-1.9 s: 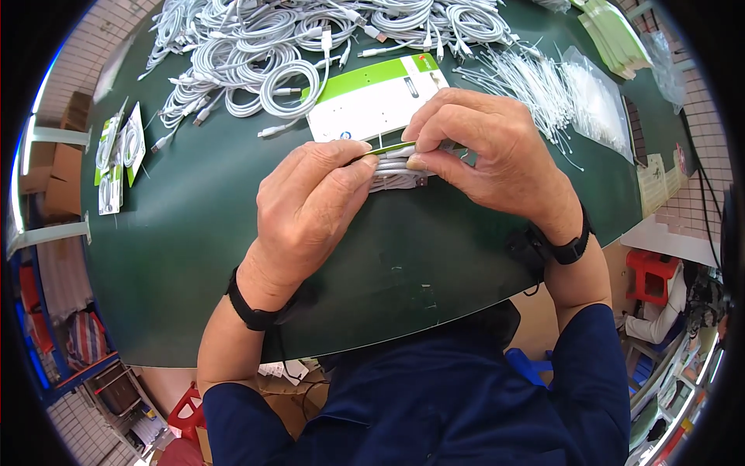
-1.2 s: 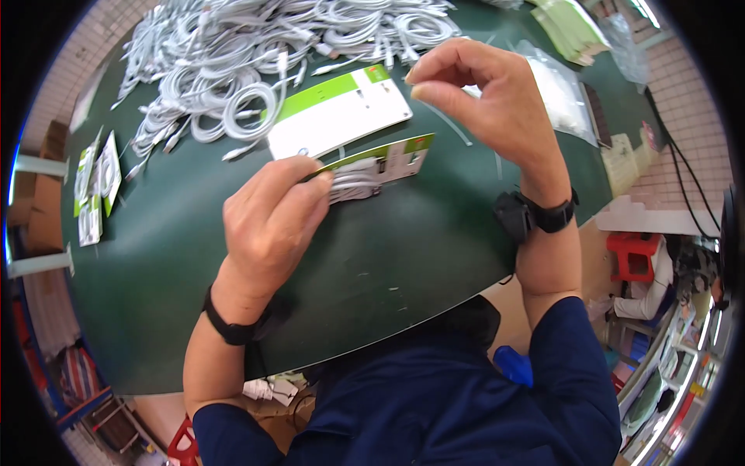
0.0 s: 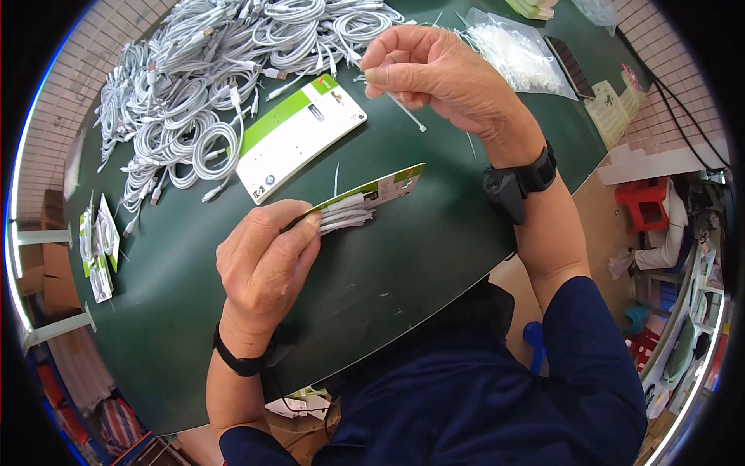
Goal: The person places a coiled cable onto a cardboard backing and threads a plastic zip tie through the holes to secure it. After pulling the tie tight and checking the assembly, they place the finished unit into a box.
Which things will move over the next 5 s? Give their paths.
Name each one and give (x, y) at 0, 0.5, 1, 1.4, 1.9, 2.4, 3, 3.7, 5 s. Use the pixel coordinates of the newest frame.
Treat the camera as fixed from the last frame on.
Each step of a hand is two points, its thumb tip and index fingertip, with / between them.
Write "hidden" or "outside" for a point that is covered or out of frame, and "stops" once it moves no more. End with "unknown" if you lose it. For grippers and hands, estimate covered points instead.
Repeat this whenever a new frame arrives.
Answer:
green and white card with coiled cable: (353, 203) (358, 207) (364, 208) (366, 207) (365, 206) (366, 207) (368, 209) (351, 237) (350, 235)
white zip tie: (396, 101) (358, 103) (329, 129) (322, 159) (319, 170) (337, 202) (348, 230) (320, 178) (302, 186)
left hand: (310, 221)/(307, 221) (317, 225)/(315, 222) (325, 223)/(319, 224) (324, 222)/(320, 225) (324, 222)/(322, 222) (325, 224)/(323, 222) (330, 227)/(328, 229) (319, 227)/(316, 213) (317, 217)/(317, 209)
right hand: (371, 83)/(368, 81) (344, 105)/(325, 97) (320, 118)/(320, 122) (316, 154)/(319, 158) (316, 174)/(322, 176) (319, 170)/(323, 181) (329, 198)/(323, 198) (335, 158)/(322, 150) (299, 176)/(307, 160)

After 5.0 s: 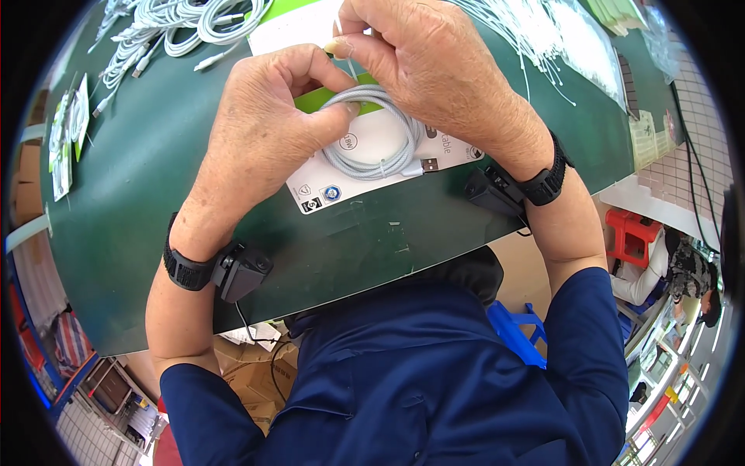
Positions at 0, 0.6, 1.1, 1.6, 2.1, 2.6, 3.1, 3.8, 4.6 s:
green and white card with coiled cable: (378, 142) (372, 139) (374, 134) (355, 122) (354, 120) (356, 122) (361, 112) (373, 110) (394, 137)
white zip tie: (348, 61) (362, 72) (361, 85) (350, 75) (352, 80) (350, 80) (344, 73) (354, 76) (372, 70)
left hand: (344, 110)/(347, 101) (338, 107)/(345, 93) (338, 109)/(359, 87) (317, 94)/(341, 74) (311, 96)/(340, 69) (317, 99)/(344, 75) (310, 88)/(339, 64) (315, 86)/(344, 61) (324, 127)/(363, 96)
right hand: (349, 47)/(366, 34) (377, 77)/(348, 67) (397, 106)/(363, 97) (381, 79)/(380, 76) (383, 96)/(385, 97) (373, 99)/(368, 99) outside (398, 87)/(364, 50) (377, 69)/(389, 57)

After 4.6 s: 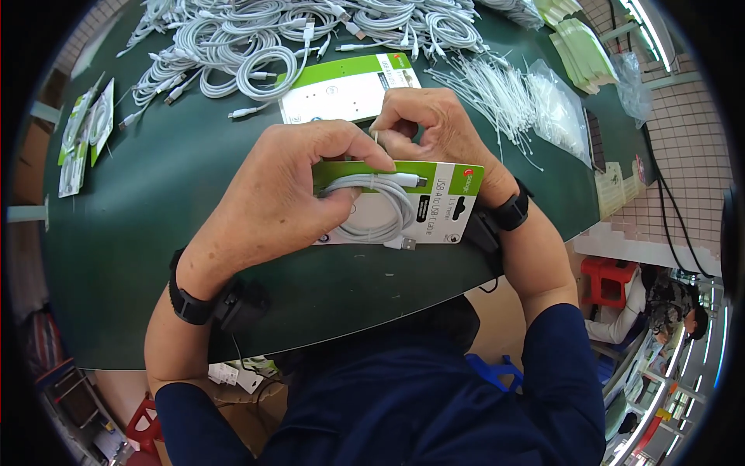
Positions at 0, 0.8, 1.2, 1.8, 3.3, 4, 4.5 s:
green and white card with coiled cable: (390, 204) (388, 195) (344, 107) (346, 113) (360, 165) (344, 135) (344, 127)
white zip tie: (376, 146) (365, 148) (300, 107) hidden hidden hidden hidden
left hand: (336, 191)/(368, 168) (343, 188)/(365, 167) (304, 123)/(310, 67) (327, 117)/(340, 71) (331, 156)/(341, 95) (327, 124)/(298, 60) (328, 125)/(320, 96)
right hand: (379, 144)/(389, 134) (382, 137)/(385, 137) (430, 65)/(414, 54) (357, 137)/(348, 106) (385, 138)/(373, 72) (365, 136)/(368, 76) (369, 125)/(376, 67)

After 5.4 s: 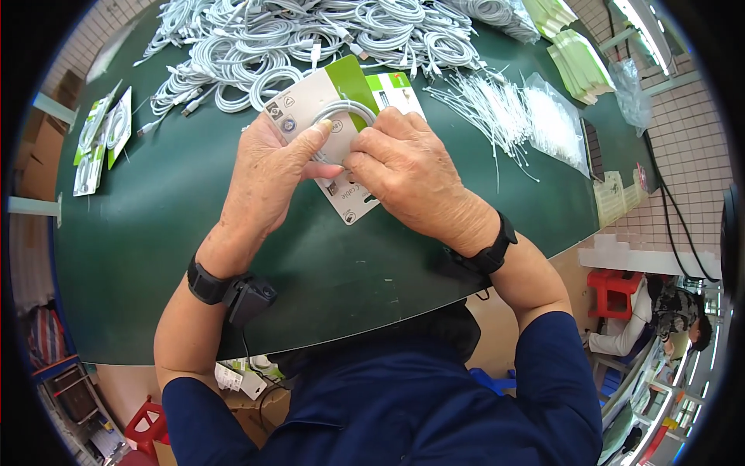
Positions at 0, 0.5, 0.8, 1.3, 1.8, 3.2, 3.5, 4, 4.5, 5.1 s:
green and white card with coiled cable: (342, 140) (339, 141) (339, 128) (357, 152) (354, 152) (329, 117) (326, 122) (331, 124) (334, 123) (327, 123)
white zip tie: hidden hidden hidden hidden hidden (486, 108) (500, 59) (482, 78) (436, 158) (435, 163)
left hand: (328, 122)/(326, 103) (326, 122)/(325, 106) (327, 111)/(325, 95) (336, 148)/(345, 146) (340, 162)/(353, 139) (334, 144)/(319, 136) (328, 148)/(312, 141) (332, 154)/(317, 146) (344, 149)/(330, 140) (345, 153)/(327, 141)
right hand: (365, 176)/(359, 164) (356, 172)/(340, 149) (447, 91)/(449, 71) (459, 112)/(461, 109) (456, 101)/(458, 100) (459, 96)/(468, 89) (491, 68)/(494, 66) (469, 77)/(472, 69) (410, 148)/(421, 134) (406, 157)/(416, 145)

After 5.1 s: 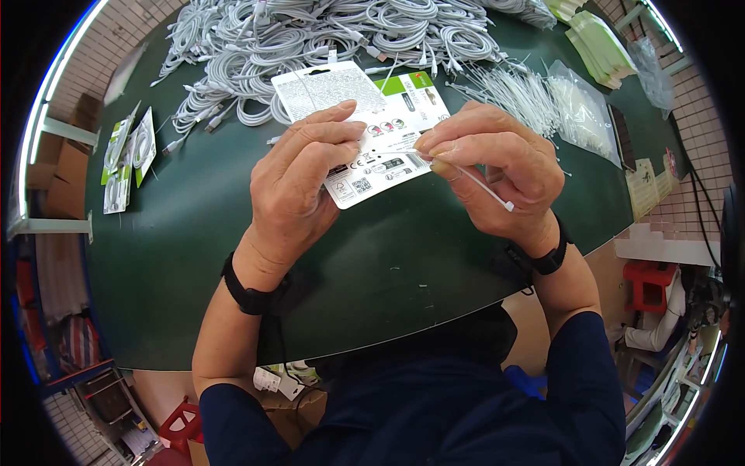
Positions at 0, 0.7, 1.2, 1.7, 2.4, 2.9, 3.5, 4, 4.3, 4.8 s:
green and white card with coiled cable: (349, 133) (360, 150) (363, 155) (438, 244) (365, 181) (374, 185) (370, 155) stops
white zip tie: (461, 170) (440, 176) (436, 184) (462, 193) hidden hidden hidden (383, 169) stops
left hand: (371, 161)/(351, 152) (376, 176)/(363, 168) (369, 185)/(368, 182) (419, 231)/(416, 237) (325, 120)/(343, 112) (358, 137)/(361, 117) (354, 139)/(355, 105) (349, 135)/(351, 104) stops
right hand: (431, 164)/(439, 154) (423, 171)/(426, 166) (423, 176)/(422, 174) (445, 225)/(443, 213) (396, 168)/(390, 163) (390, 161)/(393, 157) (393, 169)/(403, 164) (387, 202)/(410, 187) (393, 208)/(418, 191) (392, 210)/(416, 195)

